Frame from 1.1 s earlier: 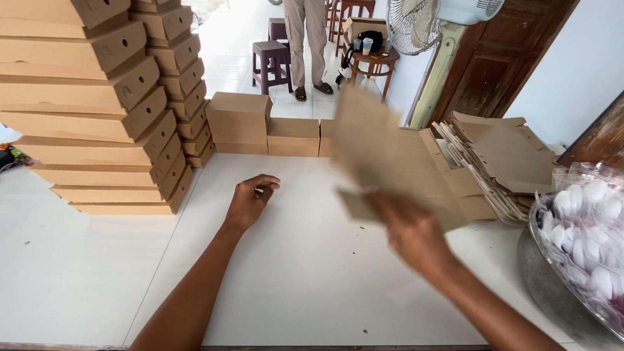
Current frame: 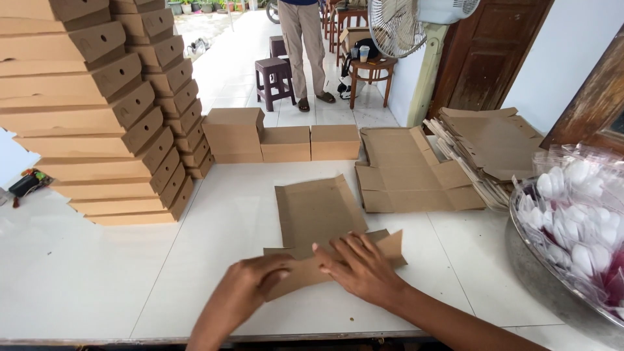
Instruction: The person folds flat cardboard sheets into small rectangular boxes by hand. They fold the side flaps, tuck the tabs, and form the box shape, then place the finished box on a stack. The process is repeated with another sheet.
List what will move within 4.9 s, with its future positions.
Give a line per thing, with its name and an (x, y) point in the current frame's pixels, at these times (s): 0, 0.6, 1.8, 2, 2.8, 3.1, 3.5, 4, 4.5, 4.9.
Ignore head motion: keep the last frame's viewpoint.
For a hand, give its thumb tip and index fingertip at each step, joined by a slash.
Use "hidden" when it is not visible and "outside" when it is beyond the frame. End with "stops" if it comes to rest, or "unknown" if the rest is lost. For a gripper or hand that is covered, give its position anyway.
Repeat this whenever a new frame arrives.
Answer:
brown cardboard box sheet: (324, 239) (299, 240) (297, 251) (297, 252) (286, 243) (283, 243) (283, 244) (290, 249) (298, 247) (300, 246)
left hand: (288, 279)/(296, 262) (284, 289)/(292, 264) (273, 319)/(275, 286) (266, 314)/(266, 286) (244, 281)/(243, 267) (243, 271)/(226, 243) (255, 278)/(220, 237) (260, 279)/(243, 242) (275, 283)/(275, 253) (277, 280)/(275, 252)
right hand: (320, 265)/(315, 248) (314, 272)/(298, 245) (311, 327)/(296, 261) (305, 321)/(296, 264) (328, 255)/(341, 251) (333, 231)/(323, 217) (331, 233)/(321, 213) (329, 242)/(320, 225) (309, 274)/(298, 241) (285, 277)/(276, 244)

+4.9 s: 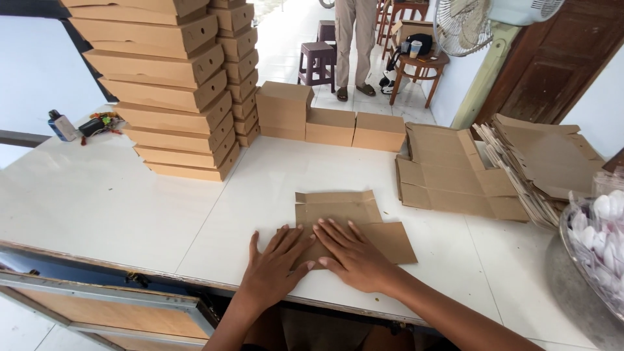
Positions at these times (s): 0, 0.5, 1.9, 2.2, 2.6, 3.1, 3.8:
left hand: (313, 262)/(312, 235) (345, 269)/(337, 223) (325, 258)/(351, 210) (317, 248)/(337, 202) (317, 249)/(338, 201) (316, 250)/(338, 203) (314, 209)/(322, 192)
right hand: (321, 261)/(315, 228) (375, 258)/(371, 225) (355, 262)/(351, 229) (357, 264)/(366, 227) (335, 270)/(333, 231) (353, 268)/(365, 230) (347, 274)/(345, 218)

